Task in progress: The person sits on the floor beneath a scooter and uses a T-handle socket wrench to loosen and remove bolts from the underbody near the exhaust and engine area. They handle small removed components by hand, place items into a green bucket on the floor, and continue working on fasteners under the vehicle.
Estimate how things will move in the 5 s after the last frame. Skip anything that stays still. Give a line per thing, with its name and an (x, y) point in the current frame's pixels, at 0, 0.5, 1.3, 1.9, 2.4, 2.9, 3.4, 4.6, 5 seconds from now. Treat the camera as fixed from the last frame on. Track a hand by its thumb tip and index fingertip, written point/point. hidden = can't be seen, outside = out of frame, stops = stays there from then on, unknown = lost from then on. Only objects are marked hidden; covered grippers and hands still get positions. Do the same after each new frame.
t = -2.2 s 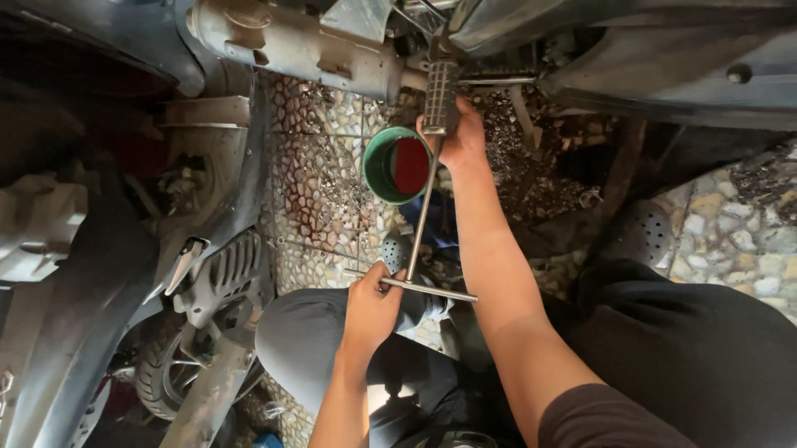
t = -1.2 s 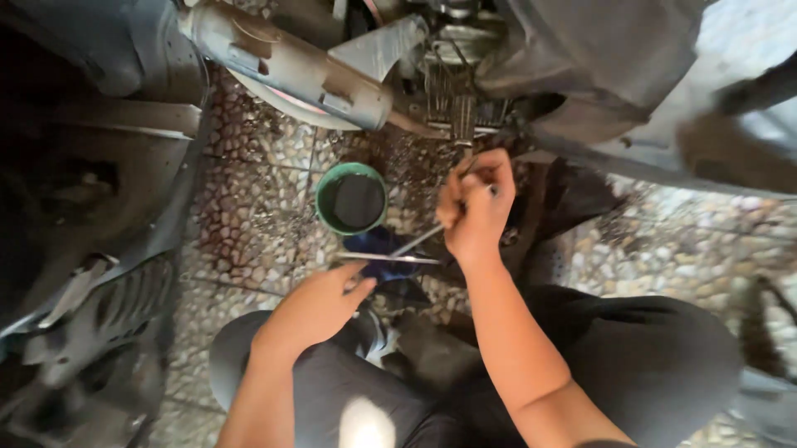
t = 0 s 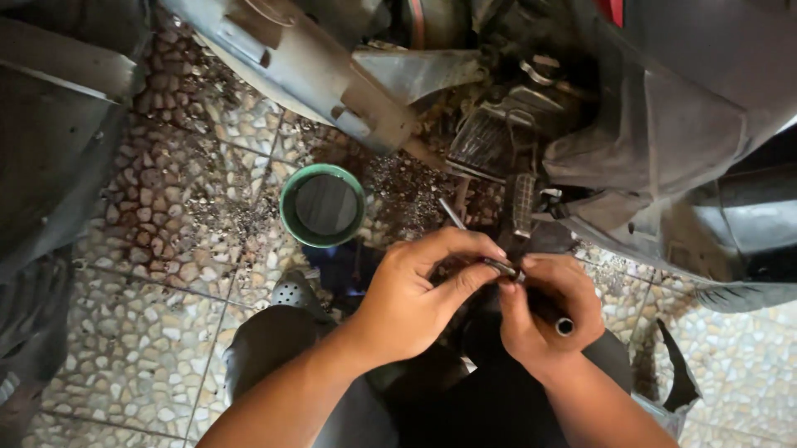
T-handle socket wrench: (529, 296) (543, 309) (536, 334) (560, 341) (540, 333) (527, 332) (538, 322) (468, 196) (467, 175)
small dark metal bolt: (503, 268) (510, 283) (396, 216) hidden hidden hidden hidden hidden hidden
left hand: (490, 272)/(494, 257) (489, 284)/(499, 272) (409, 224)/(411, 215) (380, 257)/(379, 250) (386, 241)/(384, 238) (403, 252)/(407, 252) (476, 369)/(478, 370) (430, 323)/(437, 305) (432, 267)/(443, 254)
right hand: (510, 276)/(541, 263) (518, 287)/(544, 277) (566, 274)/(562, 271) (585, 297)/(580, 298) (558, 297)/(550, 294) (539, 268)/(531, 270) (603, 251)/(595, 251) (496, 122)/(467, 117) (487, 114)/(463, 102)

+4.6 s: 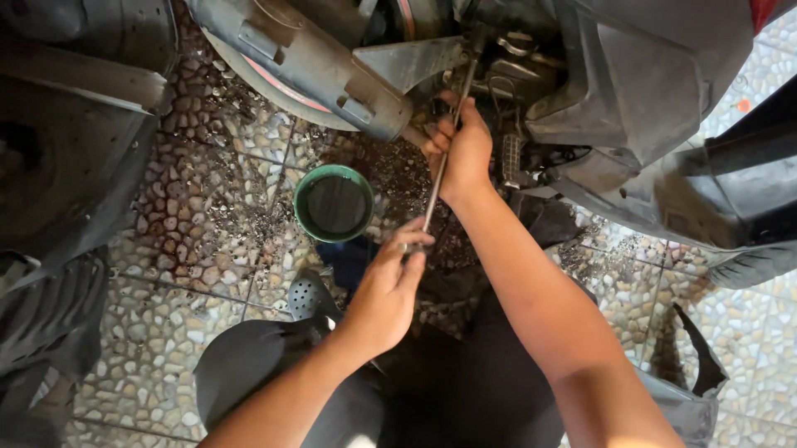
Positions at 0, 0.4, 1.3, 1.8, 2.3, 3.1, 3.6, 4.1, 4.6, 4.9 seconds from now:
T-handle socket wrench: (447, 156) (446, 140) (452, 142) (420, 137) (430, 148) (441, 151) (436, 143) (464, 148) (443, 154) (423, 149)
left hand: (420, 253)/(426, 242) (418, 204)/(428, 198) (427, 218)/(446, 197) (400, 164)/(409, 188) (445, 217)/(428, 155) (442, 276)/(467, 252) (360, 221)/(351, 176) (433, 267)/(469, 229) (400, 214)/(450, 194) (408, 216)/(397, 214)
right hand: (468, 101)/(444, 99) (462, 98)/(440, 89) (453, 105)/(431, 109) (443, 95)/(425, 101) (441, 97)/(430, 108) (452, 100)/(440, 97) (454, 96)/(442, 95) (468, 88)/(459, 90) (444, 108)/(442, 102) (450, 99)/(439, 96)

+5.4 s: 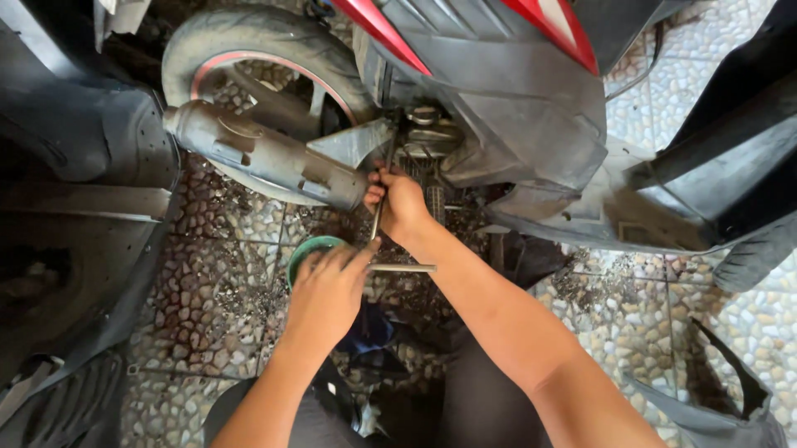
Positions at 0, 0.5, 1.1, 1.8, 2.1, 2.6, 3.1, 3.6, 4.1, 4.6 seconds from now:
T-handle socket wrench: (381, 203) (377, 194) (376, 201) (382, 204) (376, 209) (388, 202) (389, 202) (393, 209) stops
left hand: (374, 272)/(376, 235) (388, 265)/(394, 242) (390, 281)/(386, 289) (381, 293)/(385, 288) (323, 267)/(319, 215) (387, 307)/(411, 268) (387, 301)/(430, 268) (338, 271)/(326, 219) (392, 300)/(409, 275) (385, 311)/(417, 276)
right hand: (380, 173)/(377, 164) (389, 161)/(372, 155) (387, 160)/(377, 152) (387, 161)/(383, 156) (387, 164)/(388, 163) (398, 156)/(395, 161) (395, 158)/(395, 159) (400, 161)/(401, 158) stops

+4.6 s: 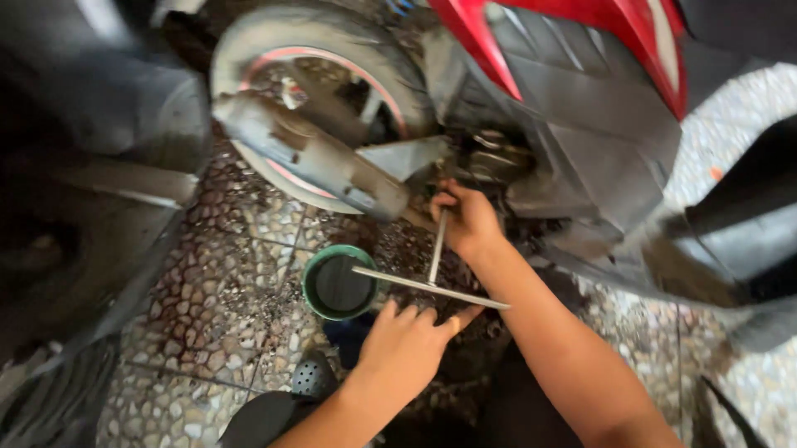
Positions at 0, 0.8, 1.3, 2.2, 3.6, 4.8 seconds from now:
T-handle socket wrench: (441, 230) (445, 221) (441, 221) (414, 210) (415, 225) (408, 225)
left hand: (436, 334)/(474, 303) (433, 315)/(437, 299) (431, 307)/(438, 290) (383, 246)/(411, 245) (406, 311)/(422, 288) (420, 324)/(438, 285)
right hand: (448, 183)/(448, 181) (452, 169)/(450, 169) (447, 171)/(448, 171) (428, 183)/(405, 180) (438, 176)/(426, 180) (431, 176)/(421, 173)

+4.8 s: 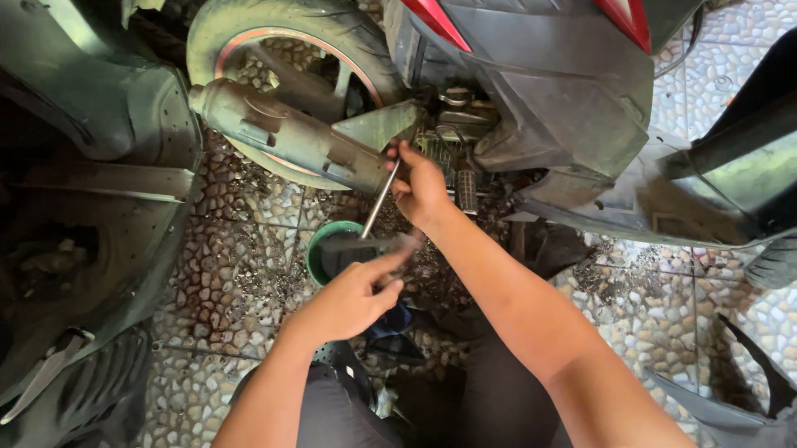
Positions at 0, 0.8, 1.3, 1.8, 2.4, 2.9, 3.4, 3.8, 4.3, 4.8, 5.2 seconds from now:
T-handle socket wrench: (382, 195) (409, 214) (460, 230) (484, 211) (500, 196) (511, 235) (539, 244) (542, 250) (527, 258) stops
small metal bolt with washer: hidden hidden hidden hidden (437, 223) (452, 235) (455, 243) (453, 246) (452, 253) (446, 247) (450, 246)
left hand: (397, 290)/(415, 252) (349, 180)/(351, 174) (416, 103)/(413, 91) (404, 103)/(398, 94) (419, 225)/(428, 214) (434, 245)/(441, 226) (436, 258)/(435, 243) (435, 257)/(427, 243) (437, 261)/(428, 254) (438, 257)/(427, 238) (434, 254)/(426, 238)
right hand: (405, 145)/(395, 143) (406, 207)/(397, 219) (460, 235)/(451, 243) (480, 211)/(474, 218) (489, 208)/(478, 209) (463, 240)/(458, 220) (467, 244)/(471, 233) (463, 251)/(469, 238) (457, 255)/(466, 245) (457, 253)/(464, 242) (456, 251)/(464, 239)

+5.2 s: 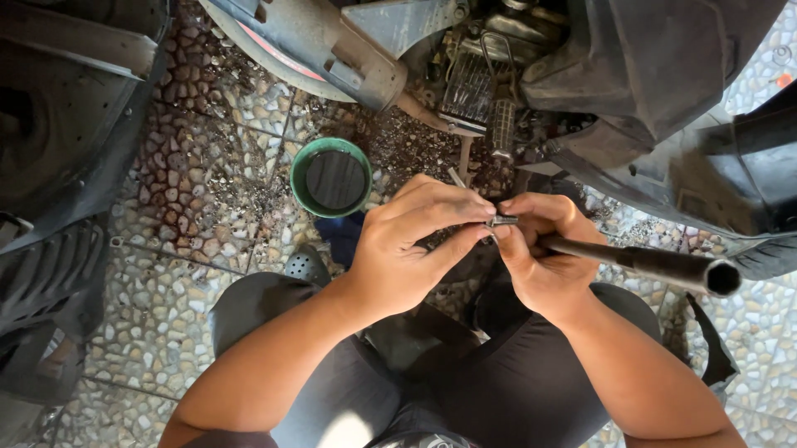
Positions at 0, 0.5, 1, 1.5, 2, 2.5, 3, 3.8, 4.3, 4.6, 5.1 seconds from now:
T-handle socket wrench: (592, 251) (595, 250) (574, 223) (584, 209) (591, 209) (611, 177) (547, 211) (557, 189) (489, 216) (472, 214) hidden
small metal bolt with washer: (501, 220) (502, 219) (500, 214) (504, 215) (501, 208) (446, 134) hidden hidden hidden hidden hidden
left hand: (482, 230)/(482, 211) (480, 229)/(484, 215) (488, 229)/(486, 204) (480, 228)/(493, 209) (480, 219)/(488, 204) (449, 150)/(434, 147) (429, 136)/(426, 131) (386, 150)/(391, 139) (378, 152)/(380, 136) (391, 163)/(390, 143) (417, 264)/(405, 242)
right hand: (501, 223)/(515, 210) (501, 223)/(515, 211) (508, 216)/(512, 204) (530, 213)/(511, 209) (536, 198)/(516, 202) (634, 139)/(597, 154) (586, 201)/(519, 204) (597, 178)/(532, 179) (496, 224)/(474, 215) (469, 224)/(466, 214) (405, 273)/(406, 264)

